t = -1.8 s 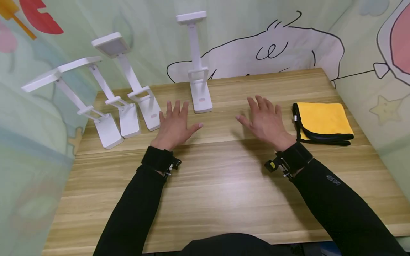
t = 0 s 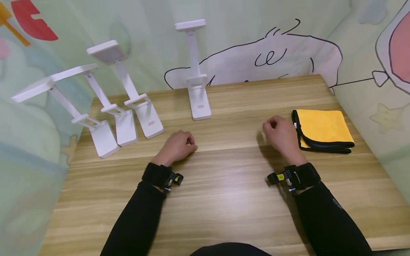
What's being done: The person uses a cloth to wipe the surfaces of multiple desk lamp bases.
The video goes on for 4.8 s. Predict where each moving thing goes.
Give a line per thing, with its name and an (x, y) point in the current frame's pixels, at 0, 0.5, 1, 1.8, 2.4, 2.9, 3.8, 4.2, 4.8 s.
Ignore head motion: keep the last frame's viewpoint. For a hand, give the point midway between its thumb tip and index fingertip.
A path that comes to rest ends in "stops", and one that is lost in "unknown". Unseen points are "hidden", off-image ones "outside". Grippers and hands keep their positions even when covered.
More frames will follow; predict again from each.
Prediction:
yellow cloth with black trim: (323, 129) (329, 130) (328, 129) (275, 127) (270, 126) (263, 126) (260, 126) stops
white folding desk lamp: (196, 73) (196, 73) (196, 73) (196, 73) (196, 73) (196, 73) (196, 73) (201, 80) (216, 99)
left hand: (199, 145) (200, 148) (200, 147) (200, 147) (200, 144) (198, 126) (208, 123) (212, 132) (221, 150)
right hand: (271, 124) (299, 119) (300, 124) (260, 129) stops

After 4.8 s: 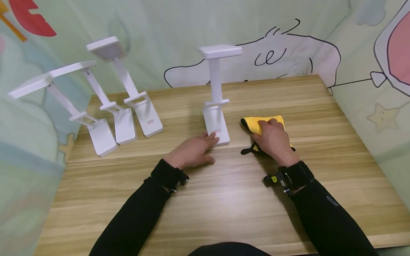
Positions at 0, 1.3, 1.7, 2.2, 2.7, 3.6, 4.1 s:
yellow cloth with black trim: (258, 124) (215, 130) (216, 129) (220, 132) (235, 132) (225, 127) (232, 132)
white folding desk lamp: (217, 97) (226, 108) (225, 108) (231, 111) (233, 113) (229, 109) (229, 109)
right hand: (261, 129) (222, 133) (221, 132) (228, 133) (245, 138) (231, 128) (238, 131)

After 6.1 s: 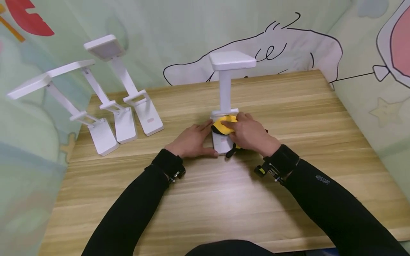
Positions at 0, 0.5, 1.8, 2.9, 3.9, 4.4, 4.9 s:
yellow cloth with black trim: (224, 126) (237, 147) (227, 126) (238, 124) (227, 119) (231, 142) (231, 129)
right hand: (230, 130) (242, 148) (235, 128) (243, 129) (234, 122) (236, 146) (237, 132)

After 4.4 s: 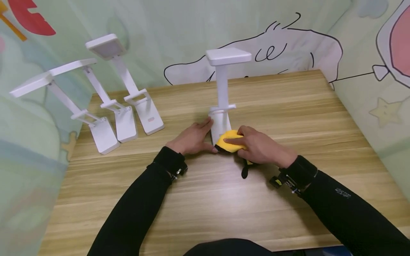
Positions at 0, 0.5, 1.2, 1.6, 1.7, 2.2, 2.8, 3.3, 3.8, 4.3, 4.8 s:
yellow cloth with black trim: (231, 142) (231, 128) (230, 151) (229, 154) (229, 154) (254, 141) (228, 138) (242, 127) (225, 121) (230, 133) (239, 117)
right hand: (236, 145) (237, 132) (234, 149) (228, 147) (230, 147) (252, 133) (229, 135) (245, 123) (227, 123) (234, 134) (245, 119)

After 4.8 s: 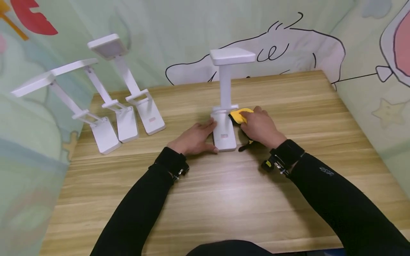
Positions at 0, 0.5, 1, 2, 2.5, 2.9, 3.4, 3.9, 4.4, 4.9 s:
yellow cloth with black trim: (241, 117) (240, 128) (245, 148) (235, 135) (214, 122) (224, 121) (233, 139) (231, 126) (230, 142) (256, 132)
left hand: (221, 136) (222, 136) (222, 136) (224, 141) (221, 147) stops
right hand: (246, 119) (245, 133) (249, 149) (240, 139) (219, 125) (236, 131) (239, 141) (238, 128) (237, 148) (260, 135)

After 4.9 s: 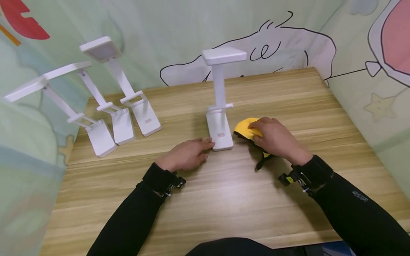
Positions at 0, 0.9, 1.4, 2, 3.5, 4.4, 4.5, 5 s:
yellow cloth with black trim: (250, 130) (213, 135) (193, 127) (214, 124) (204, 132) (217, 137) (218, 137) (214, 143)
left hand: (216, 149) (222, 133) (195, 128) (215, 126) (208, 131) (220, 139) (222, 140) (218, 140)
right hand: (255, 133) (225, 133) (234, 136) (228, 140) stops

